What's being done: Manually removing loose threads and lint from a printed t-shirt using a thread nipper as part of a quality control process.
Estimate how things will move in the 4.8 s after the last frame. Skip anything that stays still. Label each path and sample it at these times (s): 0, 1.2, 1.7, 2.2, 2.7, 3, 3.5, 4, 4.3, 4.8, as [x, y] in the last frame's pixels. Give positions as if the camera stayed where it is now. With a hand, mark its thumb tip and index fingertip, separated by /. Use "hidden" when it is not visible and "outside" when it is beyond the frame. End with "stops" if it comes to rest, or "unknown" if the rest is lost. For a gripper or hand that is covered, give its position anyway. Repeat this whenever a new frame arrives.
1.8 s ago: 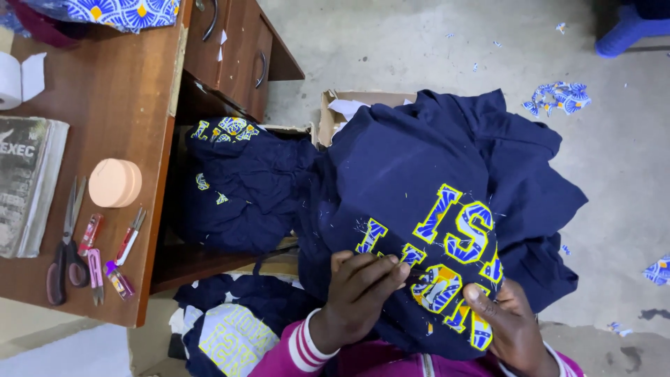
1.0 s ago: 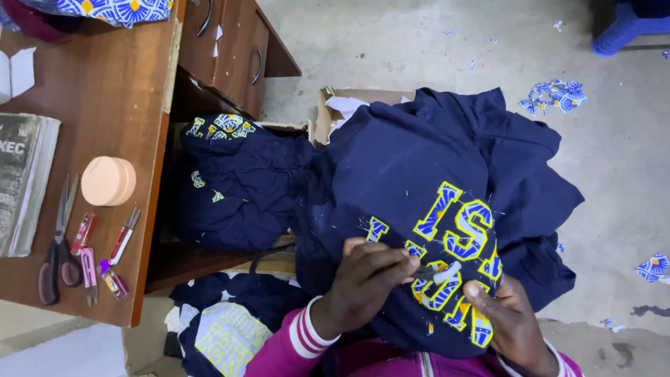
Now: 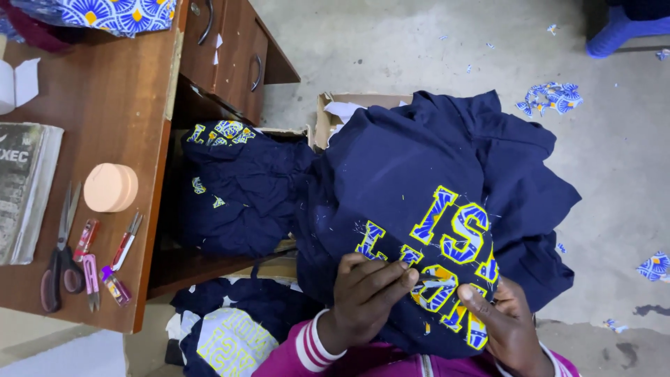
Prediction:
purple thread nipper with dark blades: [416, 280] [410, 297] [397, 287] [416, 291] [413, 293] [410, 292] [418, 292] [418, 291] [412, 289] [412, 276]
left hand: [400, 285]/[414, 276] [425, 312]/[427, 290] [405, 295]/[395, 276] [414, 300]/[413, 287] [417, 302]/[410, 285] [410, 298]/[407, 285] [419, 304]/[412, 285] [416, 305]/[409, 284] [413, 293]/[408, 273] [408, 274]/[411, 262]
right hand: [463, 288]/[443, 264] [483, 269]/[461, 245] [483, 274]/[465, 246] [482, 276]/[466, 247] [481, 279]/[463, 248] [479, 278]/[462, 248] [471, 285]/[451, 258] [469, 289]/[452, 260] [457, 299]/[439, 276] [462, 290]/[442, 266]

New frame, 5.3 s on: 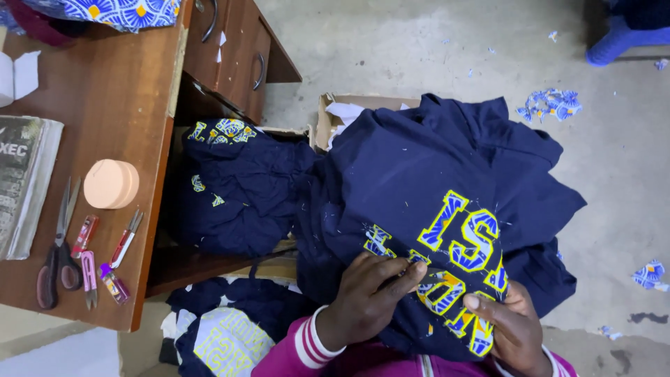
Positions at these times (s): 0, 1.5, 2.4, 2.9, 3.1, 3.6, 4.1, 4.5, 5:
purple thread nipper with dark blades: [421, 276] [425, 287] [430, 290] [427, 287] [416, 282] [422, 284] [438, 299] [427, 293] [420, 278]
left hand: [409, 279]/[422, 266] [416, 292]/[414, 273] [426, 297]/[423, 280] [422, 297]/[420, 283] [413, 289]/[410, 276] [416, 288]/[417, 276] [432, 303]/[432, 290] [418, 305]/[426, 290] [409, 278]/[426, 275]
right hand: [466, 296]/[449, 273] [464, 274]/[450, 247] [470, 282]/[455, 253] [467, 283]/[458, 256] [469, 285]/[459, 258] [470, 286]/[462, 255] [504, 284]/[473, 257] [496, 284]/[469, 256] [482, 289]/[461, 267]

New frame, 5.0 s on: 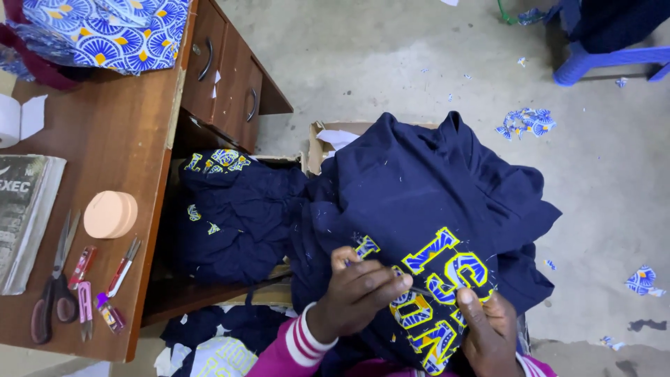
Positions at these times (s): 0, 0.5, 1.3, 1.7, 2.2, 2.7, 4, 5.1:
purple thread nipper with dark blades: [403, 283] [397, 284] [430, 315] [431, 308] [433, 311] [436, 303] [437, 307] [436, 318]
left hand: [394, 284]/[409, 280] [398, 295]/[398, 271] [435, 318]/[422, 297] [439, 316]/[426, 292] [434, 315]/[423, 299] [436, 312]/[430, 295] [434, 318]/[434, 304] [433, 328]/[432, 309]
right hand: [462, 290]/[443, 271] [439, 299]/[455, 261] [442, 311]/[453, 290] [444, 312]/[455, 300] [443, 310]/[454, 295] [445, 310]/[454, 295] [478, 288]/[469, 299] [484, 282]/[478, 300]

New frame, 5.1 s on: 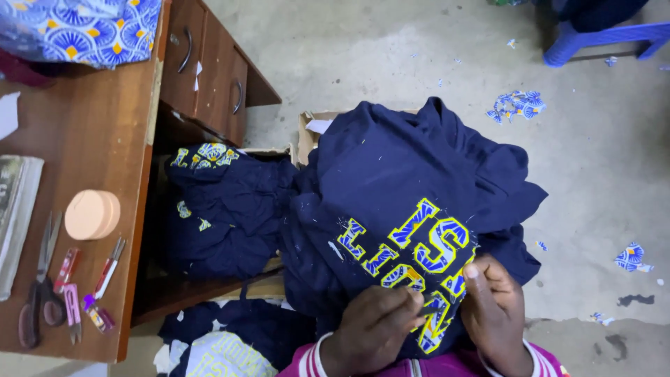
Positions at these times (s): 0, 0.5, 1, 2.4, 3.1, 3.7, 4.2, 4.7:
purple thread nipper with dark blades: [421, 304] [419, 288] [419, 282] [423, 259] [429, 251] [423, 253] [414, 251] [430, 265]
left hand: [418, 314]/[417, 296] [415, 297]/[432, 289] [417, 291]/[429, 286] [413, 260]/[425, 249] [426, 256]/[431, 241] [410, 249]/[431, 247] [415, 259]/[415, 243] [438, 271]/[432, 252]
right hand: [470, 266]/[465, 285] [466, 267]/[462, 280] [461, 273]/[460, 291] [473, 241]/[462, 245] [465, 241]/[468, 263] [467, 240]/[463, 257] [480, 241]/[473, 254] [477, 246]/[468, 254]

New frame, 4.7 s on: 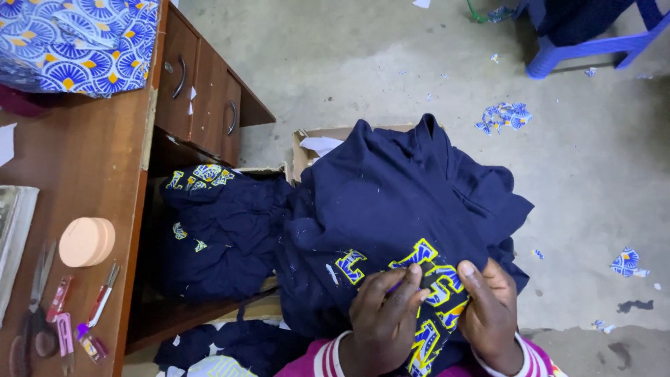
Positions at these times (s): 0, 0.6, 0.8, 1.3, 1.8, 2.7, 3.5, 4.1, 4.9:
navy t-shirt with ISK LION lettering: [408, 235] [407, 234] [409, 236] [408, 238] [408, 237] [407, 230] [411, 248] [406, 245] [405, 244]
purple thread nipper with dark blades: [417, 283] [418, 276] [418, 276] [425, 286] [427, 287] [430, 282] [329, 261] [371, 272] [412, 308]
left hand: [425, 289]/[418, 270] [417, 286]/[409, 269] [414, 281]/[411, 268] [428, 294]/[421, 276] [423, 292]/[425, 278] [429, 289]/[424, 270] [360, 255]/[345, 245] [365, 286]/[376, 255] [418, 311]/[411, 292]
right hand: [463, 261]/[455, 269] [463, 264]/[474, 295] [464, 269]/[451, 266] [470, 272]/[471, 304] [470, 272]/[452, 279] [479, 266]/[462, 268] [442, 245]/[483, 264] [437, 276]/[433, 282] [461, 262]/[444, 262]

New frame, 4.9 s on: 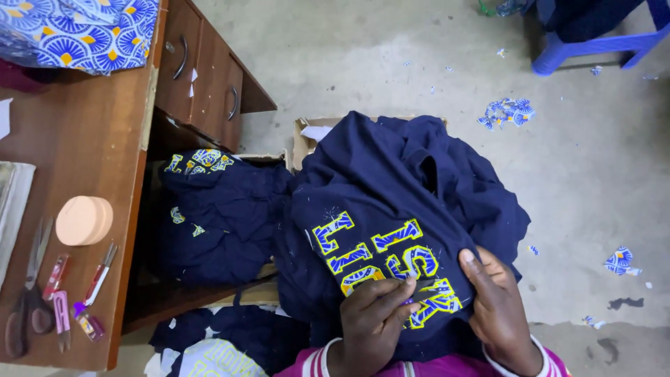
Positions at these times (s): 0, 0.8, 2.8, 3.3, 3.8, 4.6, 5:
navy t-shirt with ISK LION lettering: [406, 232] [407, 230] [479, 184] [429, 214] stops
purple thread nipper with dark blades: [411, 294] [422, 289] [328, 341] [419, 300] [430, 299] [425, 297] [427, 294]
left hand: [417, 298]/[412, 278] [416, 296]/[418, 280] [354, 330]/[334, 311] [418, 305]/[416, 286] [424, 306]/[423, 291] [424, 304]/[420, 288] [426, 304]/[420, 286]
right hand: [462, 252]/[445, 251] [466, 258]/[456, 269] [489, 260]/[488, 237] [475, 284]/[469, 242] [476, 294]/[465, 267] [477, 283]/[469, 260] [480, 280]/[477, 245]

